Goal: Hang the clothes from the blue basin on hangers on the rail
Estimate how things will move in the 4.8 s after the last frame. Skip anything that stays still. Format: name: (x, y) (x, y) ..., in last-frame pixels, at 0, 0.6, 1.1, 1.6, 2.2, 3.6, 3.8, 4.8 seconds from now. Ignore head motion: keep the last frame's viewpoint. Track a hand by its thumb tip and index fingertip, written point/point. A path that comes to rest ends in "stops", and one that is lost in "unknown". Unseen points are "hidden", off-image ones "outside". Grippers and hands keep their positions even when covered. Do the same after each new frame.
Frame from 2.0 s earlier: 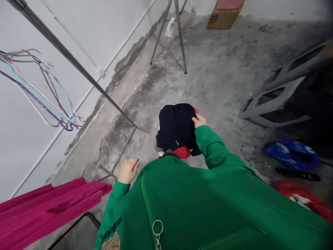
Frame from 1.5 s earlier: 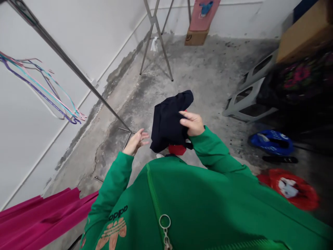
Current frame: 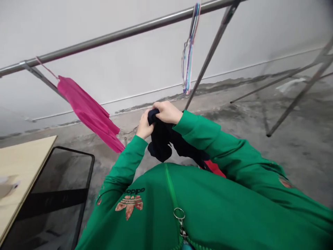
dark navy jacket: (164, 138) (151, 131) (157, 128) (163, 116) (154, 140) (147, 139) (144, 134) (169, 129)
white wire hanger: hidden hidden hidden hidden hidden (195, 102) (201, 117) (175, 118)
left hand: (154, 125)/(152, 110) (129, 109)/(134, 102) (118, 125)/(121, 114) unknown
right hand: (159, 112)/(153, 111) (173, 121)/(166, 117) (162, 99)/(162, 97) (181, 85)/(180, 82) (184, 106)/(181, 103) (202, 98)/(201, 98) (205, 103)/(204, 107) (174, 101)/(179, 105)

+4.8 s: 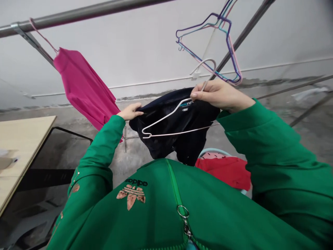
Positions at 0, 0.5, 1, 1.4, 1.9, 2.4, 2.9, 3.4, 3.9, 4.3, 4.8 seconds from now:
dark navy jacket: (174, 125) (169, 117) (175, 115) (158, 120) (151, 122) (157, 119) (148, 118) (157, 122) (166, 122) (168, 124) (162, 120)
white wire hanger: (182, 115) (190, 100) (192, 97) (190, 90) (199, 101) (150, 99) (150, 96) (161, 98) (173, 96) (170, 101) (170, 96)
left hand: (142, 113)/(142, 111) (144, 108)/(147, 104) (163, 100)/(165, 90) (165, 85)/(168, 77) (167, 90)/(175, 83) (129, 99)/(138, 88) (128, 96)/(134, 85) (126, 114)/(120, 92) (120, 108)/(123, 99) (138, 110)/(138, 108) (130, 104)/(130, 102)
right hand: (188, 96)/(191, 100) (196, 86)/(196, 89) (186, 81)/(188, 87) (200, 101)/(203, 100) (166, 117)/(167, 106) (190, 102)/(184, 93) (186, 108)/(183, 100) (184, 105)/(181, 106) (197, 104)/(192, 104) (196, 104)/(190, 106) (196, 100)/(188, 101)

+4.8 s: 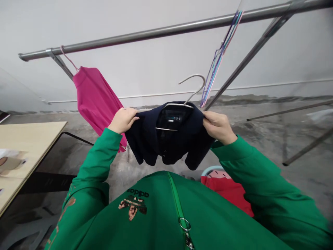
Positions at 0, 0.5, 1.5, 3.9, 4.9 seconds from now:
dark navy jacket: (168, 134) (167, 141) (162, 137) (120, 102) (120, 102)
white wire hanger: (176, 112) (170, 119) (162, 110) hidden hidden
red collared shirt: (228, 191) (228, 191) (228, 191) (235, 191) (190, 151)
left hand: (137, 118)/(137, 115) (134, 113)/(133, 111) (123, 107)/(121, 103) (171, 163)/(171, 163) unknown
right hand: (202, 119)/(194, 119) (189, 137)/(183, 137) (179, 124)/(176, 126) (248, 187)/(251, 189) (236, 190)/(232, 157)

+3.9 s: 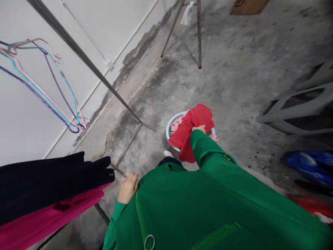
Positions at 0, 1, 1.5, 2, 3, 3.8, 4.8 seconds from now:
red collared shirt: (191, 128) (125, 184) (104, 190) (96, 198) (92, 207) (100, 210) (94, 219)
purple hanger: (47, 90) (47, 90) (47, 90) (47, 90) (47, 90) (47, 90) (64, 126)
right hand: (191, 125)/(194, 123) (158, 226)/(136, 184) (99, 182)/(99, 169) unknown

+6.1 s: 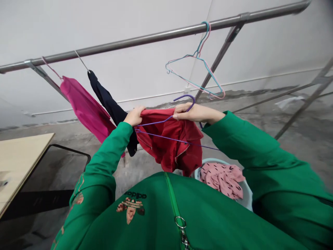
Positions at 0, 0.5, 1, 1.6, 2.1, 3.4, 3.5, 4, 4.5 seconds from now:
red collared shirt: (169, 138) (172, 127) (163, 131) (153, 136) (158, 134) (151, 135) (153, 135) (159, 137) (166, 135)
purple hanger: (169, 128) (184, 117) (185, 108) (192, 121) (161, 116) (149, 116) (147, 115) (153, 119) (169, 115)
left hand: (139, 117)/(146, 112) (148, 119)/(153, 115) unknown
right hand: (172, 118)/(180, 120) (181, 109)/(191, 114) (192, 109)/(196, 104) (172, 136)/(170, 128) (196, 120)/(195, 115) (187, 129)/(186, 129) (190, 126)/(190, 128) (190, 130)/(185, 126) (197, 123)/(190, 121)

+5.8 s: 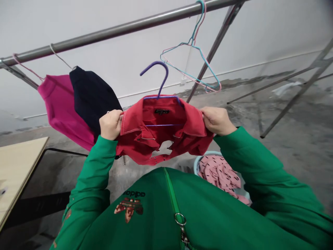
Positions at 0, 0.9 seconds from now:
red collared shirt: (164, 131) (173, 120)
purple hanger: (160, 106) (171, 94)
right hand: (198, 116)/(193, 116) (215, 101)/(207, 102)

